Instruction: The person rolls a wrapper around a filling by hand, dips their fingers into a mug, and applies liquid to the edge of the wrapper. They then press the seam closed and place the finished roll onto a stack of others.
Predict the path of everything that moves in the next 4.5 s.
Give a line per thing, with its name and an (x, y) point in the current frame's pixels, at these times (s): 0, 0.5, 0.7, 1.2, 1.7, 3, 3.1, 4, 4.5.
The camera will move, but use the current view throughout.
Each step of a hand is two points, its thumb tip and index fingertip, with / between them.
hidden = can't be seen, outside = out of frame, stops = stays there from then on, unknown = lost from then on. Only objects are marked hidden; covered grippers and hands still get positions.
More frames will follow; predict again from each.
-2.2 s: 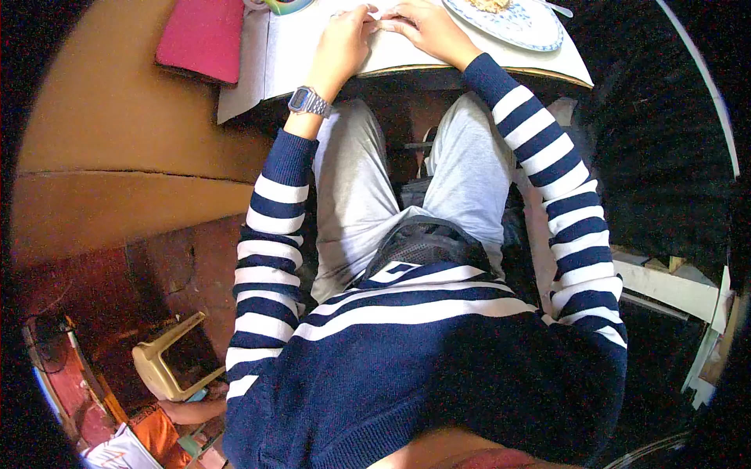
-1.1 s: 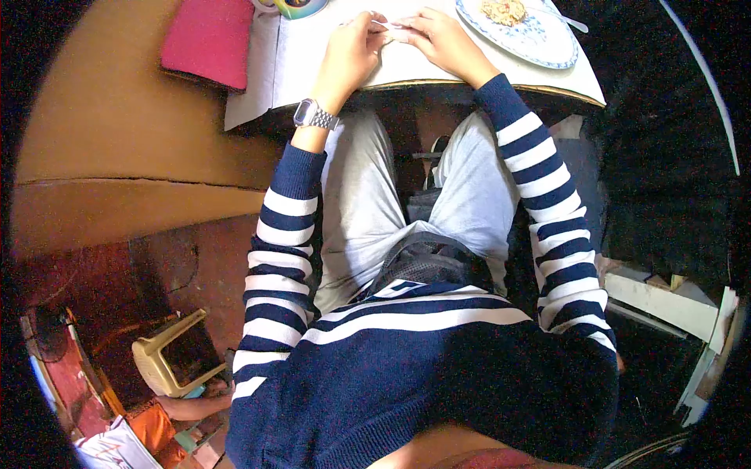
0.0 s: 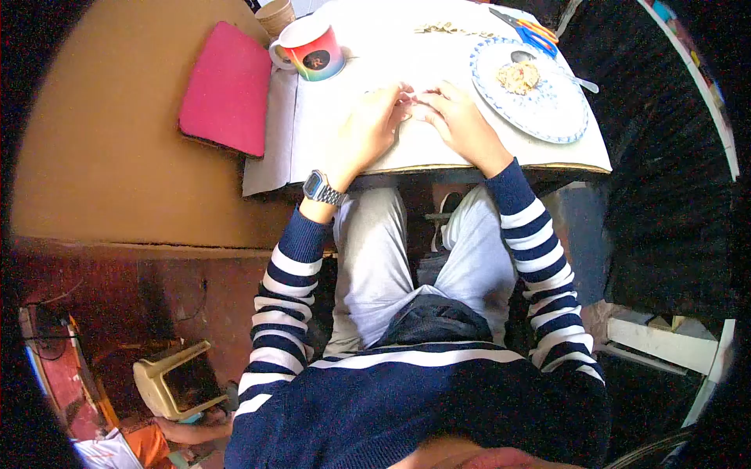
white filled spring roll: (413, 113) (415, 111) (415, 113) (416, 112) (416, 106) (418, 100) (417, 101) (412, 97) (405, 94)
left hand: (406, 110)/(408, 95) (403, 116)/(405, 95) (404, 116)/(406, 103) (401, 111)/(404, 106) (398, 106)/(400, 99) (399, 119)/(414, 100) (396, 118)/(411, 100) (384, 98)/(394, 92) (379, 90)/(384, 89)
right hand: (420, 113)/(420, 103) (426, 114)/(423, 102) (427, 115)/(425, 103) (429, 113)/(429, 102) (433, 101)/(426, 98) (443, 111)/(428, 96) (443, 111)/(430, 97) (433, 92)/(432, 90) (442, 97)/(430, 89)

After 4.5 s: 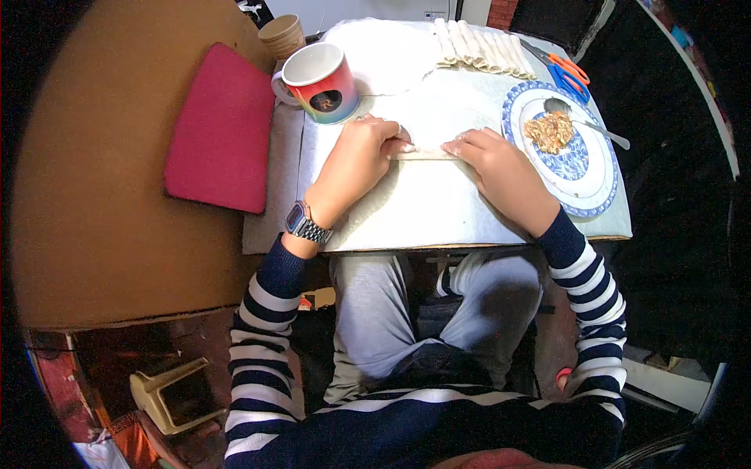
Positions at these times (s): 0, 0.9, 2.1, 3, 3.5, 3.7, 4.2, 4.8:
rainbow-colored mug: (320, 83) (320, 83) (323, 80) (346, 75) (355, 77) (358, 76) (354, 76) (347, 85)
left hand: (396, 146)/(402, 144) (421, 185)/(426, 148) (357, 93)/(267, 72) (357, 98)/(291, 53) (363, 111)/(297, 54) (372, 111)/(297, 51) (375, 108)/(297, 51) (374, 111)/(278, 57)
right hand: (469, 161)/(457, 149) (445, 187)/(448, 147) (427, 69)/(406, 58) (310, 171)/(368, 120) (345, 185)/(382, 125) (358, 183)/(385, 116) (341, 176)/(373, 122) (368, 61)/(341, 64)

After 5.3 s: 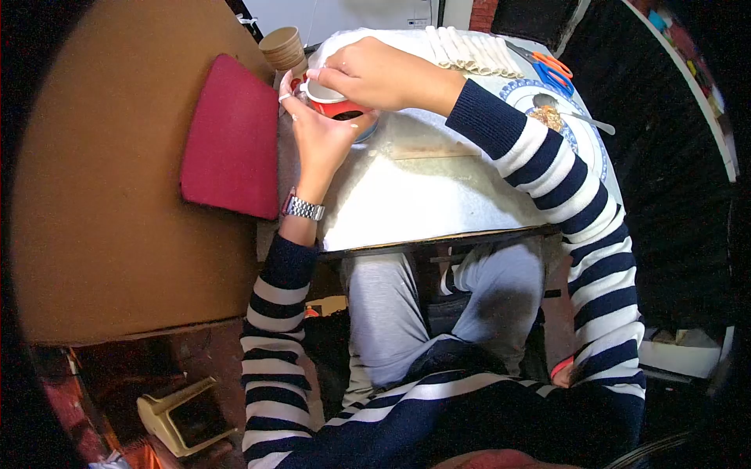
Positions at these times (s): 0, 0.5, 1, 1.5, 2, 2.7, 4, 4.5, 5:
left hand: (372, 109)/(290, 67) (362, 108)/(271, 81) (344, 105)/(302, 90) (365, 117)/(350, 89) (354, 106)/(321, 79) (339, 103)/(304, 79) (368, 107)/(285, 73) (362, 105)/(295, 73) (400, 149)/(399, 134)
right hand: (310, 89)/(336, 92) (379, 77)/(399, 102) (452, 126)/(451, 119) (466, 140)/(455, 109) (451, 150)/(437, 119) (410, 144)/(396, 115) (463, 144)/(445, 121) (455, 148)/(440, 132) (467, 159)/(456, 132)

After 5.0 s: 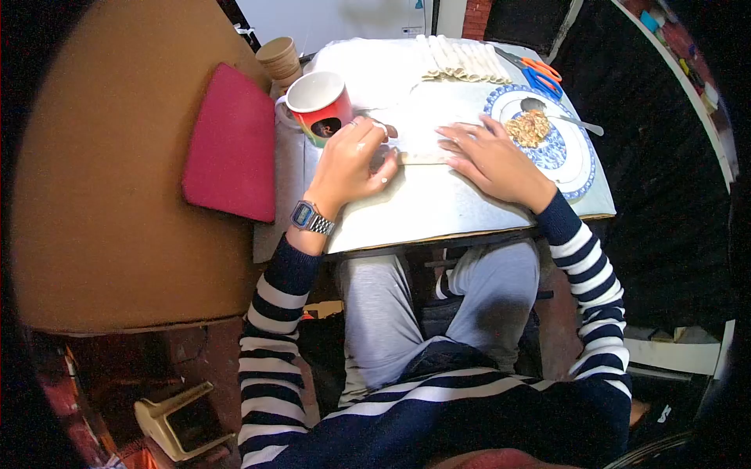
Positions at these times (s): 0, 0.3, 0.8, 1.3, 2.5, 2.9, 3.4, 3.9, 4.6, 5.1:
white filled spring roll: (429, 158) (437, 158) (429, 153) (426, 148) (418, 62) (413, 74) (410, 77) (415, 75) (396, 68) (383, 63)
left hand: (389, 153)/(388, 139) (409, 168)/(409, 154) (410, 158)/(407, 151) (402, 146)/(401, 137) (420, 79)/(422, 69) (420, 84)/(417, 75) (419, 87)/(415, 71) (432, 93)/(426, 59) (430, 104)/(429, 71) (429, 92)/(404, 52)
right hand: (454, 162)/(444, 136) (465, 167)/(462, 145) (445, 160)/(441, 150) (444, 147)/(440, 136) (410, 35)/(412, 27) (402, 48)/(411, 35) (408, 42)/(412, 39) (427, 31)/(427, 29) (296, 151)/(332, 124) (290, 145)/(325, 118)

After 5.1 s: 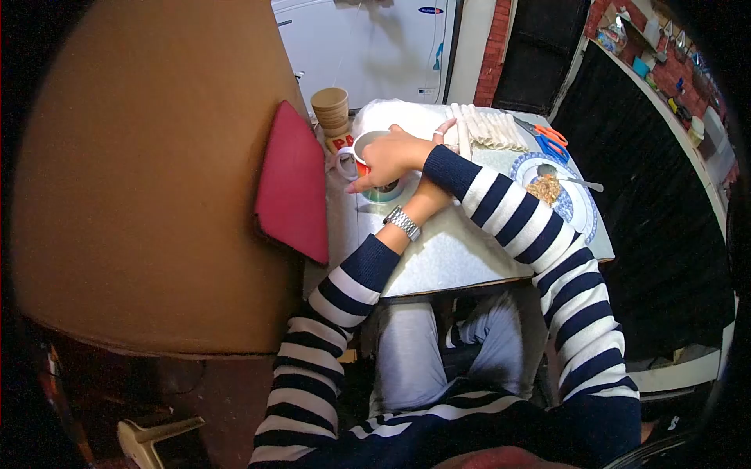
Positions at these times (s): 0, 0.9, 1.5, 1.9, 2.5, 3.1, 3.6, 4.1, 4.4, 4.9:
white filled spring roll: (452, 136) (469, 161) (465, 153) (461, 153) (465, 151) (461, 150) (470, 159) (471, 164) stops
left hand: (477, 162)/(458, 124) (472, 157)/(465, 136) (468, 153)/(464, 131) (469, 157)/(462, 131) (470, 159)/(452, 120) (474, 159)/(449, 115) (482, 171)/(469, 118) (485, 173)/(475, 128) (486, 175)/(478, 133) (485, 178)/(481, 136)
right hand: (353, 196)/(382, 175) (489, 127)/(480, 138) (489, 139)/(476, 132) (493, 131)/(483, 117) (497, 139)/(482, 125) (490, 126)/(488, 117) (479, 124)/(467, 137) stops

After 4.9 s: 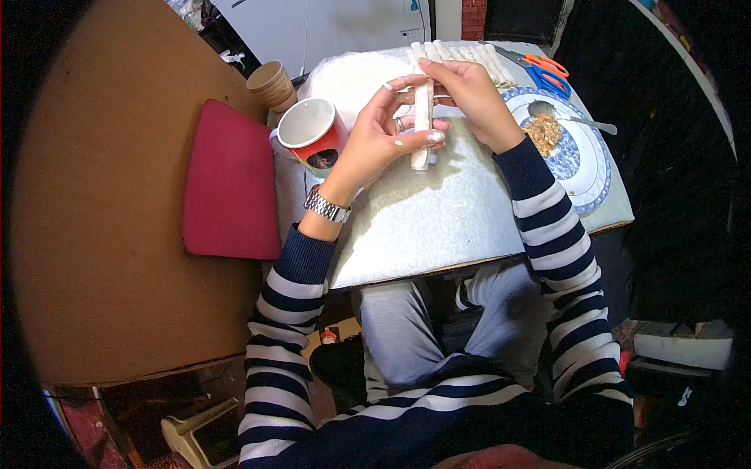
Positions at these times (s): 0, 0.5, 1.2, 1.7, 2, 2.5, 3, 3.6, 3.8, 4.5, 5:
white filled spring roll: (422, 121) (412, 104) (410, 101) (407, 101) (409, 102) (407, 103) (409, 103) (409, 105) (408, 103) (405, 105) (402, 94)
left hand: (436, 133)/(426, 78) (422, 122)/(407, 81) (430, 124)/(404, 76) (428, 119)/(403, 78) (426, 121)/(404, 76) (428, 124)/(403, 77) (429, 127)/(405, 80) (426, 126)/(404, 79) (427, 126)/(402, 79) (427, 127)/(402, 79) (385, 107)/(395, 84)
right hand: (424, 64)/(416, 78) (291, 173)/(319, 141) (293, 182)/(324, 151) (286, 184)/(327, 154) (283, 182)/(326, 153) (283, 180)/(323, 152) (281, 180)/(325, 152) (278, 181)/(323, 150) (283, 185)/(324, 152) (271, 178)/(311, 145) (268, 157)/(300, 138)

